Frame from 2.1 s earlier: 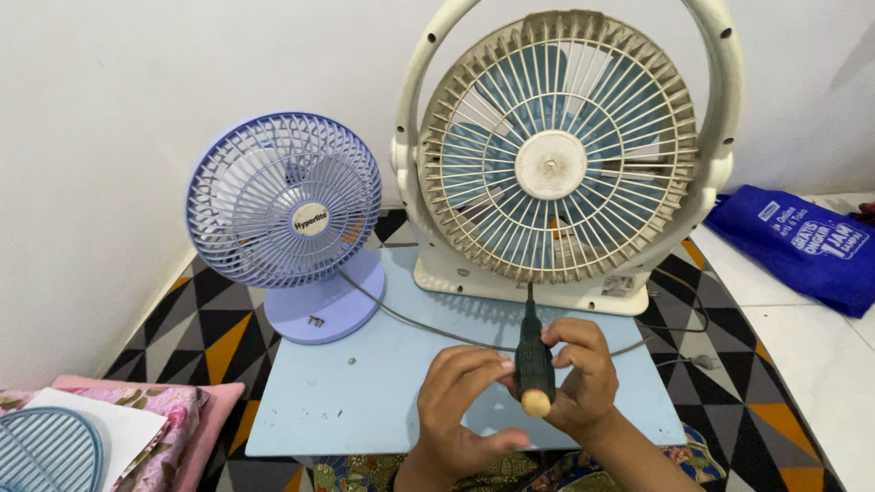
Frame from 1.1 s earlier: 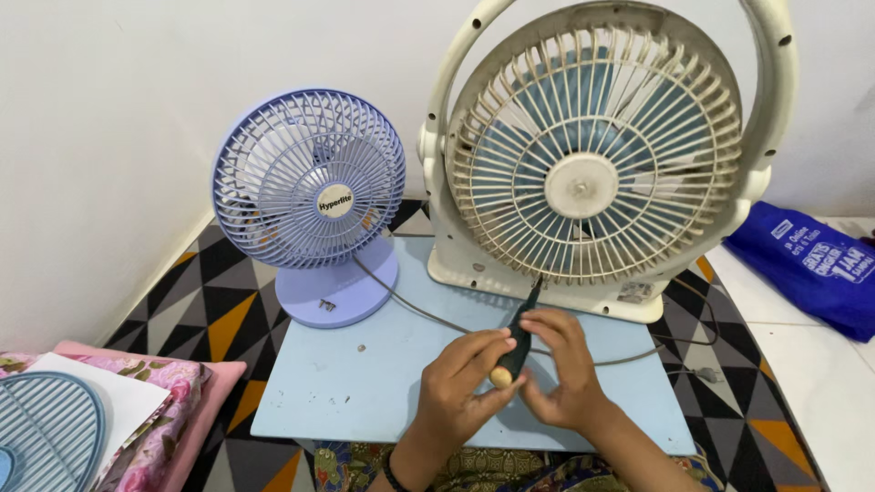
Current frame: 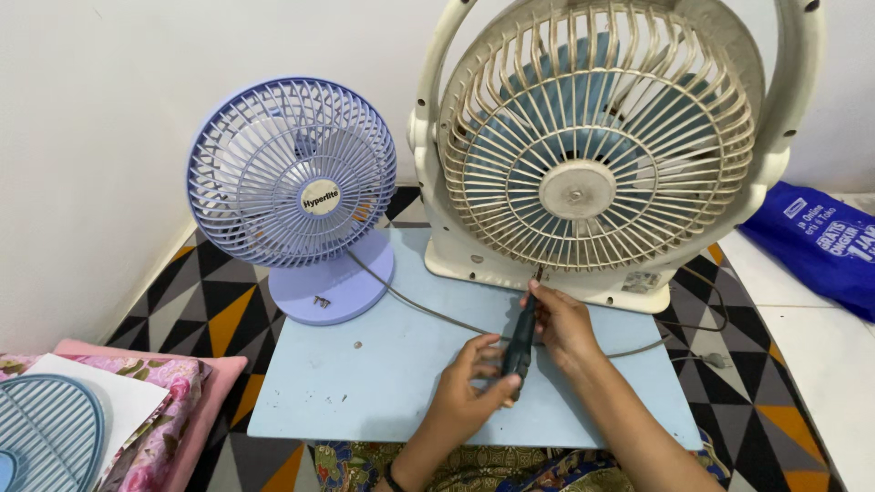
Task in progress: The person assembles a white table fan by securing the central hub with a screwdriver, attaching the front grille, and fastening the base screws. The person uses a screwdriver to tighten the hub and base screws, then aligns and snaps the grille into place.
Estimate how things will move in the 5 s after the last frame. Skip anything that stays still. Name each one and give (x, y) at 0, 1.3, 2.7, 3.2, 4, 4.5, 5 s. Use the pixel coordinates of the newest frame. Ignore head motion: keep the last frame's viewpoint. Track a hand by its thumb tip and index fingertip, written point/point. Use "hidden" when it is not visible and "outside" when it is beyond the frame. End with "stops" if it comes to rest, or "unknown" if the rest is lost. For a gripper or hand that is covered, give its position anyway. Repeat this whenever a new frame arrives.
dark green screwdriver: (524, 332) (546, 339) (555, 337) stops
left hand: (517, 381)/(501, 337) (540, 368)/(542, 360) (561, 375)/(552, 362) (549, 367)/(555, 364) (561, 373)/(553, 361) stops
right hand: (534, 283)/(531, 293) (550, 287)/(546, 298) (551, 287)/(551, 294) (555, 286)/(546, 293) (550, 287)/(549, 301) (552, 287)/(547, 298) (553, 286)/(543, 297)

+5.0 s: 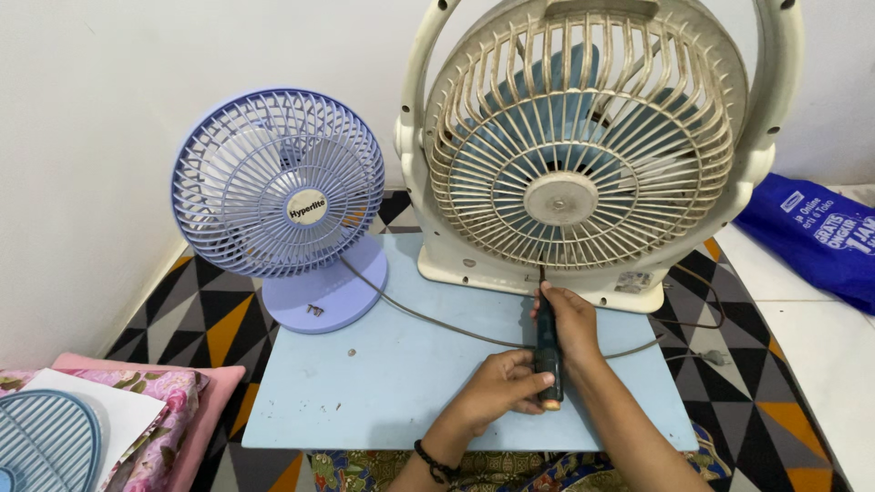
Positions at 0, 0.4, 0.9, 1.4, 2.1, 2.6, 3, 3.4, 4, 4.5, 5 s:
dark green screwdriver: (547, 336) (547, 335) (546, 336) (542, 335) (545, 334) (550, 340) (555, 342) (547, 336) (549, 344) (551, 353) (578, 348)
left hand: (549, 377)/(549, 367) (554, 375)/(552, 369) (551, 373)/(542, 363) (557, 371)/(546, 367) (548, 360)/(555, 369) (570, 375)/(560, 372) (559, 368)/(567, 369) (550, 368)/(560, 363) (530, 362)/(528, 348) (433, 252)/(411, 227) (406, 170)/(387, 132)
right hand: (546, 285)/(536, 296) (541, 289)/(536, 300) (545, 289)/(533, 298) (543, 290)/(532, 301) (543, 286)/(541, 301) (545, 294)/(540, 308) (549, 297)/(546, 309) (549, 292)/(535, 300) (541, 300)/(538, 307) (526, 327)/(524, 336) (558, 332)/(554, 338)

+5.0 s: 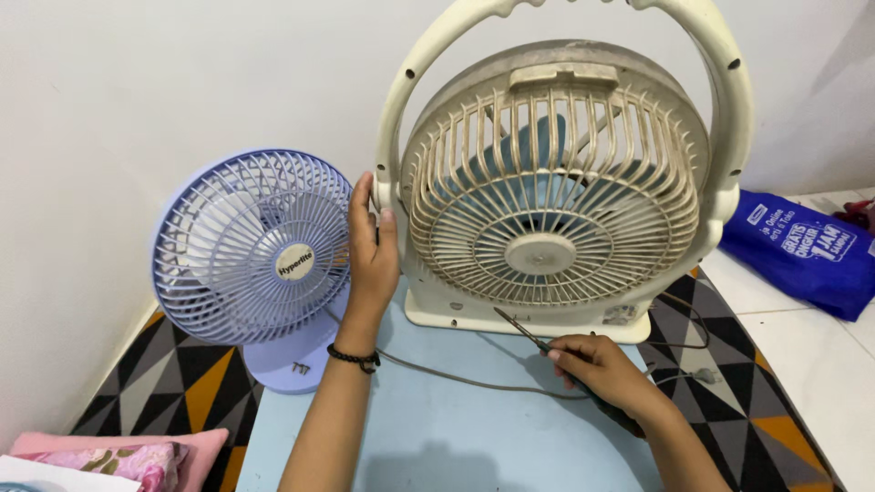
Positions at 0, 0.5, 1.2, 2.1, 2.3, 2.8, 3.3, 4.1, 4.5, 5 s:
dark green screwdriver: (571, 373) (574, 378) (588, 409) (586, 402) (587, 403) (578, 401) (581, 384) (565, 368) (550, 384) (539, 392)
left hand: (388, 212)/(367, 175) (406, 167)/(385, 149) (405, 151)/(381, 150) (409, 153)/(390, 150) (410, 154)/(389, 152) (408, 154)/(389, 149) (409, 154)/(390, 147) (410, 157)/(390, 147) (408, 163)/(390, 145) (363, 286)/(354, 261)
right hand: (551, 358)/(547, 364) (554, 358)/(549, 364) (557, 372)/(560, 386) (551, 355)/(554, 369) (551, 358)/(557, 372) (544, 362)/(554, 361) (546, 337)/(554, 350) (549, 315)/(538, 324) (529, 343)/(514, 360) (512, 356)/(502, 376)

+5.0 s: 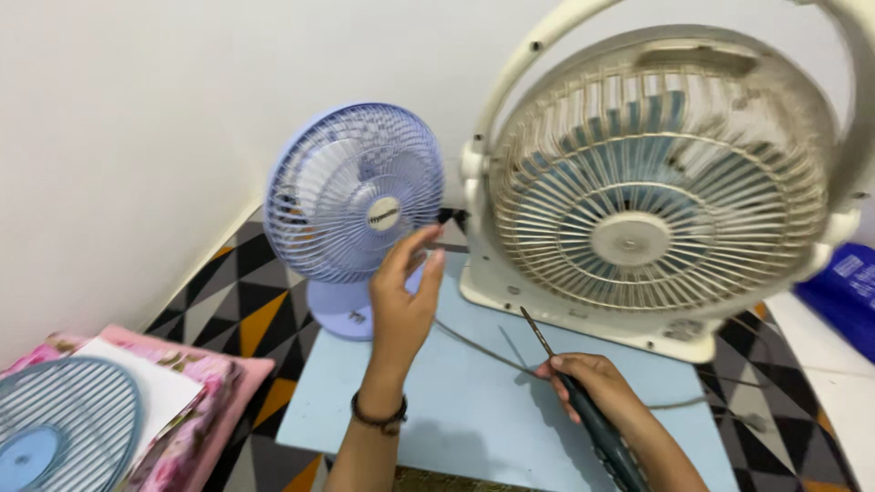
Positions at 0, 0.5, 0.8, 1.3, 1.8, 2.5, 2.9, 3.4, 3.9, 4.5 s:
dark green screwdriver: (580, 400) (503, 373) (499, 379) (487, 388) (476, 385) (493, 372) (527, 374) (552, 397) (551, 386) (531, 366)
small metal screw: hidden hidden hidden (355, 321) (352, 323) (374, 324) (433, 318) (461, 298) (466, 249) (478, 212)
left hand: (439, 257)/(434, 231) (330, 315)/(325, 305) (345, 315)/(342, 305) (353, 323)/(350, 310) (352, 325)/(346, 318) (375, 329)/(366, 323) (435, 323)/(427, 314) (461, 304)/(454, 293) (465, 258)/(460, 243) (478, 219)/(473, 207)
right hand: (558, 360)/(543, 376) (476, 339)/(468, 358) (476, 350)/(465, 368) (464, 355)/(454, 374) (456, 350)/(443, 367) (476, 340)/(464, 358) (512, 341)/(497, 360) (539, 375)/(527, 388) (536, 355)/(524, 367) (519, 337)/(506, 344)

